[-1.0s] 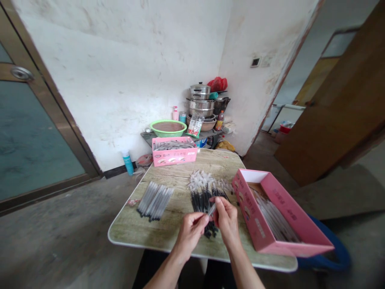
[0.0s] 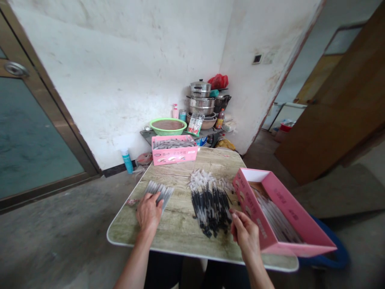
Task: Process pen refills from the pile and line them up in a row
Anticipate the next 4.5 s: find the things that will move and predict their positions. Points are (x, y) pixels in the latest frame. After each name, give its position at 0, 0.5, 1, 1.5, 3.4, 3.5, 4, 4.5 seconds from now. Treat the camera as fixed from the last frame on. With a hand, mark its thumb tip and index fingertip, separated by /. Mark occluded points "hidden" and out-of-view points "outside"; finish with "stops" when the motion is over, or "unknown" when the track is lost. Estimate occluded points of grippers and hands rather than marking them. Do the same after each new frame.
thin black pen refill: hidden hidden hidden hidden (188, 202) (188, 202) (197, 213) (217, 218)
translucent pen barrel: hidden hidden hidden hidden hidden hidden (281, 193) (243, 193)
left hand: (160, 200)/(159, 193) (158, 198)/(160, 194) (160, 197)/(159, 191) (183, 199)/(183, 194) (192, 203)/(193, 205) (192, 203)/(194, 205) (199, 207)/(202, 209) (215, 224)/(221, 229)
right hand: (234, 214)/(230, 212) (236, 219)/(233, 216) (239, 215)/(235, 216) (232, 206)/(233, 209) (271, 224)/(270, 221) (271, 222)/(270, 222) (277, 191)/(277, 200) (243, 189)/(242, 198)

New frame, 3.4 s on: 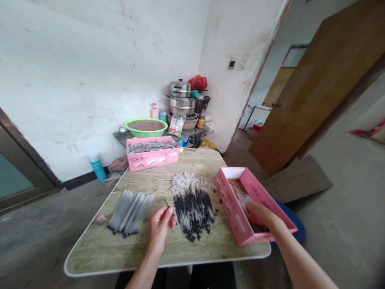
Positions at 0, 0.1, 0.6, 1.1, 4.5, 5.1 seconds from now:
thin black pen refill: (170, 209) (169, 209) (179, 219) (199, 222) hidden hidden
translucent pen barrel: hidden hidden (255, 188) (223, 193) (177, 227) (178, 229)
left hand: (173, 209)/(175, 211) (174, 209)/(175, 211) (181, 213)/(185, 214) (197, 229)/(203, 232) (170, 206)/(175, 208) (173, 207)/(178, 208)
right hand: (249, 216)/(248, 214) (248, 215)/(247, 215) (252, 187)/(252, 195) (223, 190)/(222, 198) (198, 232)/(198, 244) (185, 252)/(183, 246)

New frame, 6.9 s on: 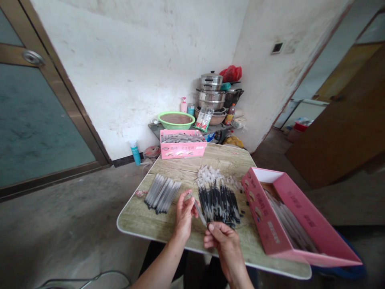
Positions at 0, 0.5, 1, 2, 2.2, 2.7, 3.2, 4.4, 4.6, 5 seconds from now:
small black pen end plug: (208, 227) (209, 226) (215, 223) (217, 219) (218, 220) (218, 220) (217, 218) (217, 218) (217, 219) (217, 222)
left hand: (194, 198)/(191, 191) (194, 199)/(192, 192) (201, 203)/(200, 200) stops
right hand: (210, 225)/(209, 229) (211, 224)/(211, 229) (219, 222)/(217, 225) (220, 219)/(216, 223) (221, 217)/(216, 227) (222, 216)/(215, 228) (221, 217)/(216, 222) (218, 216)/(216, 225) (220, 214)/(214, 225) (220, 217)/(217, 229)

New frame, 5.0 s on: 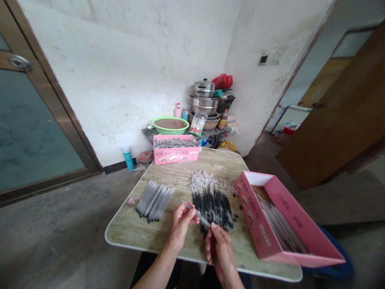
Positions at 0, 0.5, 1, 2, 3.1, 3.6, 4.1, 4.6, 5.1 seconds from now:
translucent pen barrel: (198, 215) (197, 218) (192, 218) (203, 214) (212, 219) (209, 218) (159, 194) hidden hidden
small black pen end plug: (210, 228) (207, 233) (196, 237) hidden hidden hidden hidden hidden hidden
small translucent white pen tip: hidden hidden hidden (214, 199) (217, 209) (213, 209) hidden hidden hidden
left hand: (195, 209)/(194, 207) (193, 209)/(195, 202) (190, 206)/(193, 200) (202, 215)/(207, 212) (211, 220)/(214, 225) (208, 220)/(212, 226) (162, 197)/(166, 192) (182, 203)/(186, 197) (190, 208)/(195, 204)
right hand: (212, 223)/(209, 236) (210, 225)/(205, 241) (199, 188)/(196, 186) (220, 196)/(218, 202) (218, 206)/(217, 214) (215, 207)/(213, 214) (219, 213)/(216, 215) (224, 203)/(220, 205) (229, 211)/(230, 214)

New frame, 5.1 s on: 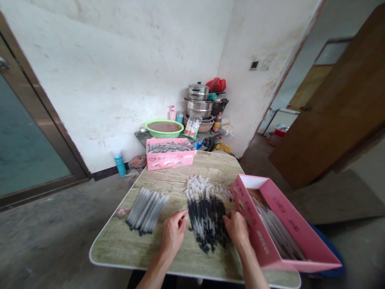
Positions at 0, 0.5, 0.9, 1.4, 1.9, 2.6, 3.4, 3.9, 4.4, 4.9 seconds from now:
thin black pen refill: hidden hidden (188, 203) (201, 216) (194, 215) (194, 217) (189, 212) (188, 212) (191, 212) (218, 235)
translucent pen barrel: hidden hidden hidden hidden hidden hidden (208, 242) (207, 241) (214, 227) (236, 211)
left hand: (185, 217)/(190, 212) (184, 203)/(188, 199) (189, 202)/(194, 200) (204, 218)/(207, 221) (196, 214)/(197, 216) (196, 217)/(197, 218) (190, 211)/(191, 210) (189, 211)/(191, 211) (193, 213)/(195, 214) (215, 243)/(218, 249)
right hand: (226, 217)/(227, 220) (226, 217)/(227, 222) (228, 214)/(227, 218) (210, 225)/(207, 229) (263, 218)/(261, 215) (286, 228)/(276, 222) (222, 262)/(223, 270) (221, 259)/(220, 267) (218, 242)/(221, 249) (236, 212)/(235, 217)

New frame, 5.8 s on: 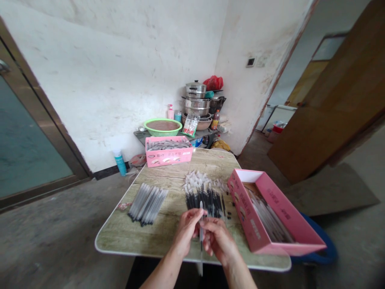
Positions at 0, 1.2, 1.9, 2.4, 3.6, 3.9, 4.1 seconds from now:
translucent pen barrel: (202, 222) (184, 211) (185, 211) (185, 210) (193, 211) stops
small black pen end plug: hidden hidden hidden (216, 218) (207, 219) stops
left hand: (202, 210)/(206, 215) (185, 204)/(186, 204) (186, 204)/(186, 204) (185, 204)/(185, 204) (188, 205)/(188, 207) stops
right hand: (201, 220)/(201, 231) (228, 217)/(225, 217) (223, 215)/(219, 212) (217, 222)/(218, 218) (208, 222)/(210, 219) (208, 222)/(210, 222) (208, 221)/(209, 227)

